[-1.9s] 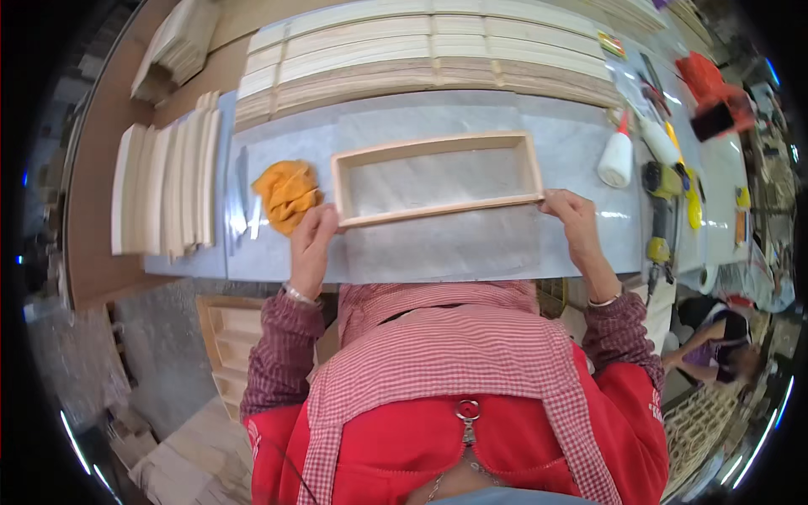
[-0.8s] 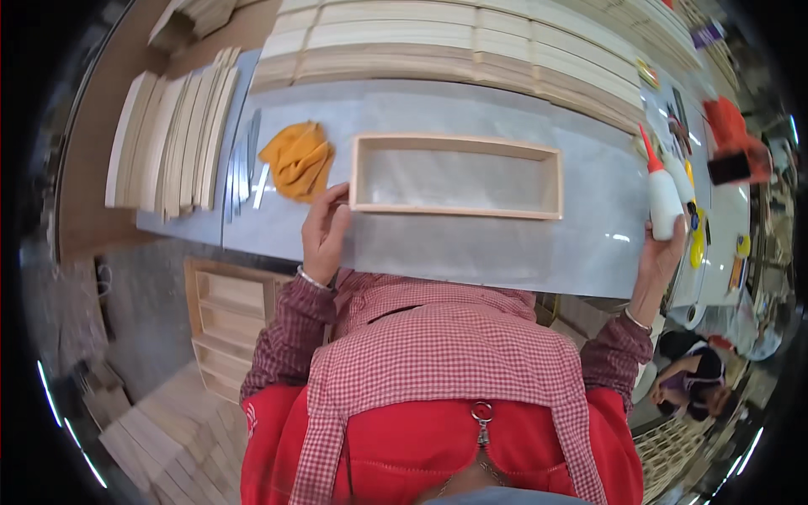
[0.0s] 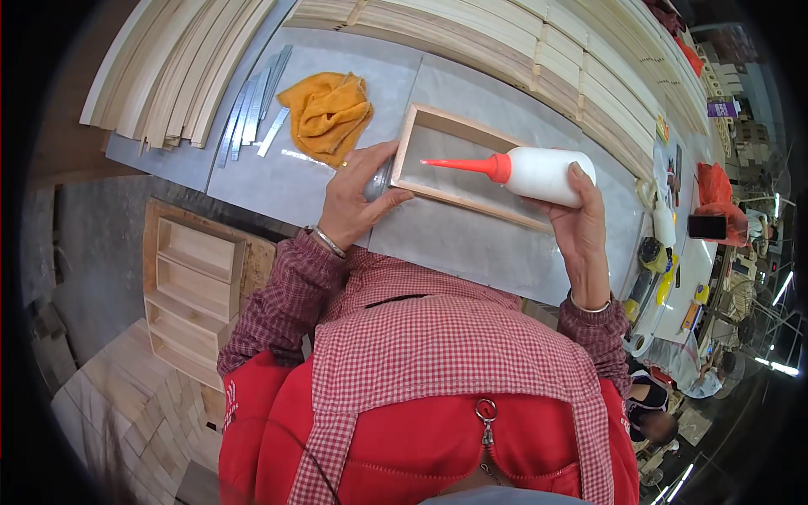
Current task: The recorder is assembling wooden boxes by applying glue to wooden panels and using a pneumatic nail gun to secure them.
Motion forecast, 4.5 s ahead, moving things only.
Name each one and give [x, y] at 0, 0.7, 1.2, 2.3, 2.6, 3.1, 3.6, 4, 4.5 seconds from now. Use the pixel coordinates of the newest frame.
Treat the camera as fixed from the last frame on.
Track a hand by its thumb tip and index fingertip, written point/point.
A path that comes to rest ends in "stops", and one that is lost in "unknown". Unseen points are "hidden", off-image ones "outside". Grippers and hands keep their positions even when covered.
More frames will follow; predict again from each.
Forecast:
white glue bottle with red nozzle: [543, 174] [525, 174] [521, 170] [547, 123] [574, 144] [617, 189] [635, 221] [631, 239] [623, 275]
left hand: [411, 197]/[399, 145] [413, 197]/[400, 144] [412, 198]/[399, 145] [407, 201]/[399, 149] [402, 202]/[397, 150] [393, 197]/[385, 150] [385, 192]/[375, 148] [384, 189]/[371, 146] [382, 185]/[370, 143]
right hand: [571, 169]/[554, 152] [550, 165]/[536, 150] [541, 162]/[538, 143] [566, 114]/[567, 105] [594, 138]/[594, 127] [636, 189]/[636, 179] [655, 223]/[655, 213] [648, 243]/[649, 233] [640, 280]/[645, 264]

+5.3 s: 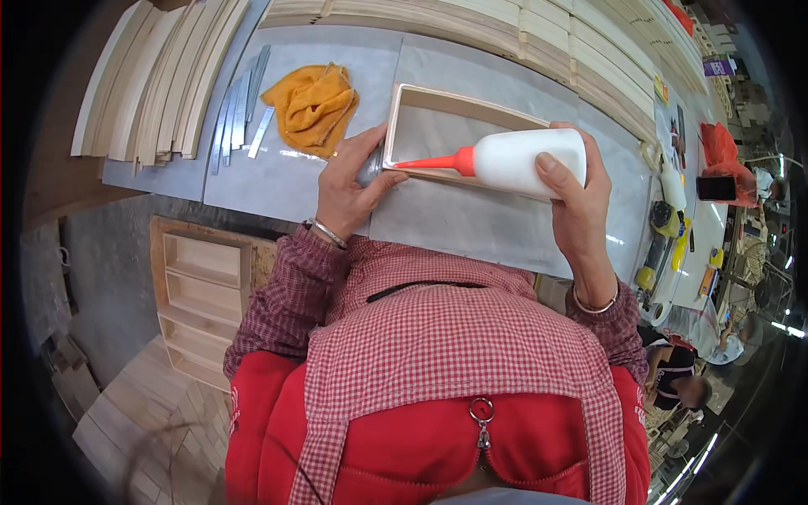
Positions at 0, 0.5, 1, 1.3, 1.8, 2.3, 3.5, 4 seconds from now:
rectangular wooden box frame: [474, 146] [480, 146] [468, 148] [465, 147] [463, 146] hidden [424, 117] [419, 98]
white glue bottle with red nozzle: [523, 162] [593, 202] [614, 223] [624, 234] [641, 246] [646, 212] [648, 203] [648, 203]
flat rectangular wooden panel: hidden hidden hidden hidden hidden hidden [625, 379] [592, 369]
right hand: [540, 160]/[552, 128] [608, 203]/[618, 177] unknown

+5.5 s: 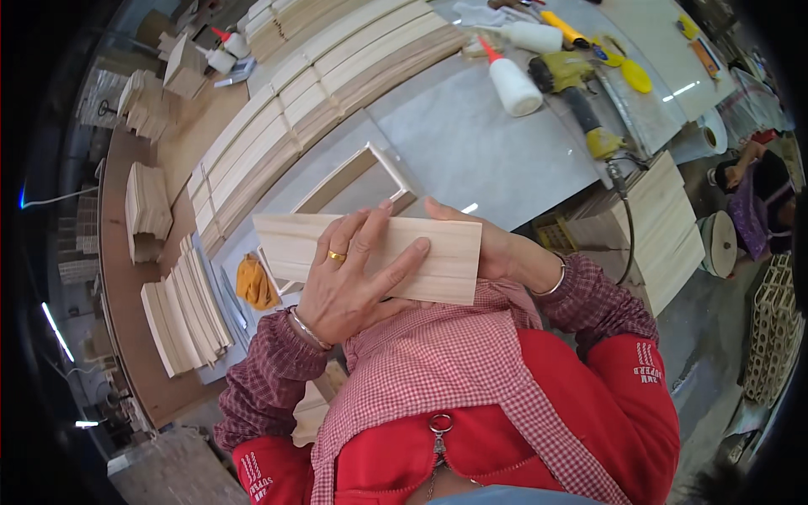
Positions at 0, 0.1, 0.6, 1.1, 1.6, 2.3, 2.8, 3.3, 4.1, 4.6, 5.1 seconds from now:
flat rectangular wooden panel: [369, 256] [367, 260] [337, 238] [339, 188] [345, 196] [346, 194] [347, 194] [335, 197] [339, 201] [316, 214] [298, 234]
yellow-green pneumatic nail gun: [577, 95] [577, 95] [577, 95] [577, 95] [577, 95] [577, 95] [577, 95] [577, 95] [577, 95] [577, 95] [583, 79]
left hand: [416, 301]/[422, 237] [409, 299]/[410, 232] [381, 282]/[367, 207] [369, 223]/[361, 164] [373, 231]/[367, 175] [371, 235]/[362, 178] [367, 234]/[360, 178] [366, 246]/[356, 187] [371, 238]/[362, 181] [379, 230]/[367, 178] [391, 216]/[372, 169]
right hand: [427, 211]/[402, 233] [413, 219]/[397, 244] [403, 227]/[392, 239] [437, 195]/[425, 194] [424, 203]/[415, 190] [424, 201]/[414, 188] [420, 205]/[411, 191] [394, 195]/[387, 169] [418, 209]/[410, 191] [424, 202]/[416, 192] [594, 111]/[601, 83]

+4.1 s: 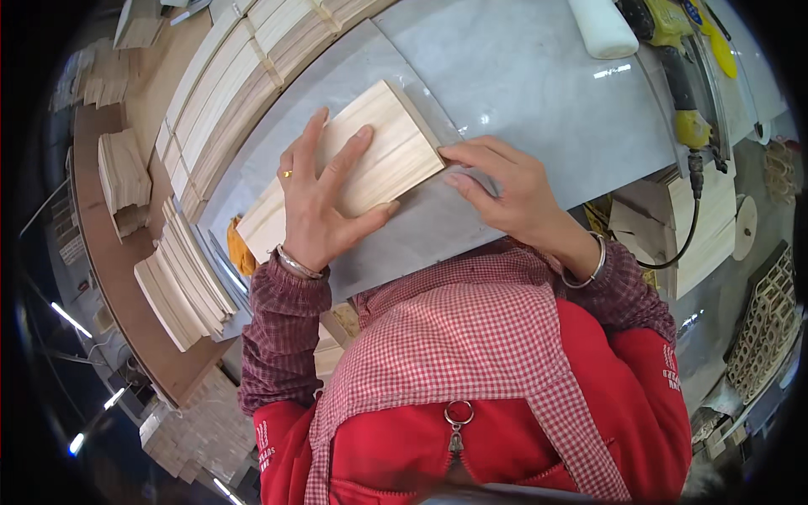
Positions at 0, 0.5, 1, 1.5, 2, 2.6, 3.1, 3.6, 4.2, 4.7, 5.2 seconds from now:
flat rectangular wooden panel: [343, 170] [331, 183] [343, 176] [334, 189] [339, 189] [337, 191] [340, 192] [338, 192] [334, 189] stops
yellow-green pneumatic nail gun: [674, 57] [674, 57] [676, 40] [712, 64] [453, 31] [463, 28] [488, 40] [514, 84] [562, 160] [546, 172] [556, 167]
left hand: [391, 208]/[376, 133] [402, 197]/[382, 129] [418, 178]/[391, 114] [408, 188]/[375, 127] [410, 192]/[382, 127] [407, 191]/[380, 128] [407, 191]/[382, 127] [405, 191]/[377, 129] [403, 185]/[376, 126] [402, 181]/[371, 123] [332, 229]/[291, 173]
right hand: [459, 176]/[448, 152] [467, 165]/[457, 152] [685, 82]/[698, 54] [711, 94]/[709, 85] [497, 87]/[492, 43] [517, 82]/[486, 25] [539, 96]/[524, 55] [567, 140]/[548, 96] [580, 235]/[584, 181] [566, 250]/[569, 205] [573, 244]/[574, 199]

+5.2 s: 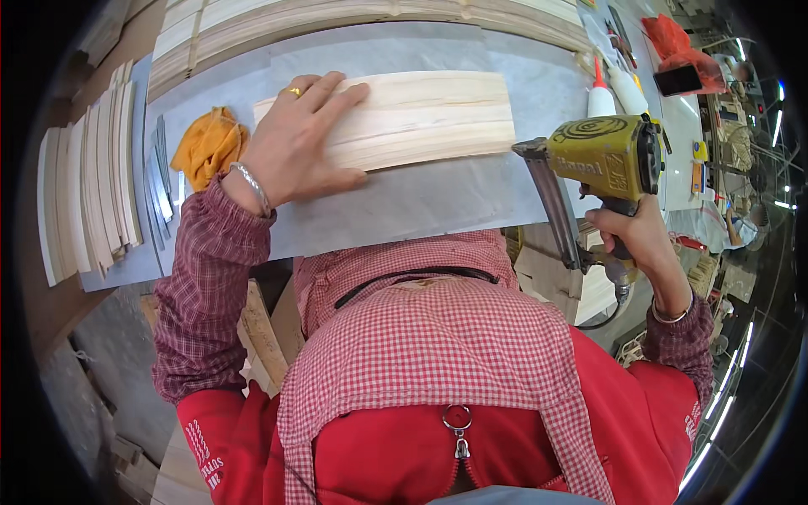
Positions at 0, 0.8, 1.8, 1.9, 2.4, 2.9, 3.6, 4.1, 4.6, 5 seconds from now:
rectangular wooden box frame: hidden hidden hidden hidden hidden [339, 128] [343, 124] [341, 132] [332, 137] [326, 141]
flat rectangular wooden panel: [389, 122] [381, 125] [375, 129] [375, 129] [375, 129] [351, 120] [355, 116] [352, 123] [344, 134] [334, 129]
yellow-green pneumatic nail gun: [603, 174] [510, 175] [482, 56] [477, 58] [473, 57] [451, 30] [349, 23] [353, 41] [362, 73] [393, 101]
left hand: [349, 166]/[361, 85] [351, 162]/[366, 86] [368, 175]/[366, 97] [368, 174]/[366, 97] [369, 174]/[367, 99] [371, 178]/[367, 157] [378, 180]/[376, 159] [378, 179]/[378, 161] [378, 184]/[372, 161] [374, 204]/[374, 185]
right hand: [594, 222]/[592, 199] [512, 239]/[507, 202] [480, 111]/[486, 108] [480, 111]/[485, 107] [483, 111]/[491, 107] [464, 85]/[468, 67] [371, 87]/[374, 46] [386, 109]/[377, 57] [406, 121]/[369, 81] [446, 152]/[415, 120]

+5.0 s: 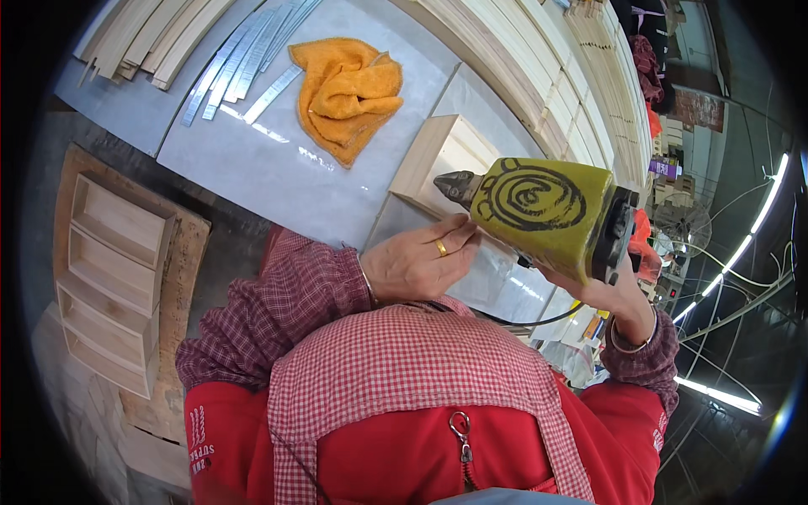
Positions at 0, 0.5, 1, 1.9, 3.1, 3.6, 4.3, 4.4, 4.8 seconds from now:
rectangular wooden box frame: [454, 184] [450, 181] [449, 181] [479, 176] [439, 109] [110, 226] [114, 234] [113, 241] [112, 243]
flat rectangular wooden panel: [470, 183] [466, 174] [464, 175] [483, 170] [440, 119] [110, 228] [117, 235] [115, 242] [115, 246]
yellow-green pneumatic nail gun: [543, 217] [530, 228] [519, 220] [573, 281] hidden hidden hidden hidden hidden
left hand: [459, 258]/[472, 246] [448, 259]/[457, 255] [441, 262]/[447, 252] [457, 190]/[496, 146] [406, 198]/[351, 124] [129, 267]/[121, 259] [165, 270]/[155, 274] stops
right hand: [550, 268]/[552, 242] [545, 280]/[545, 253] [523, 274]/[527, 248] [561, 298]/[571, 292] [478, 208]/[492, 137] [360, 260]/[342, 208] [408, 215]/[396, 191] [410, 220]/[400, 197] [415, 229]/[405, 208]

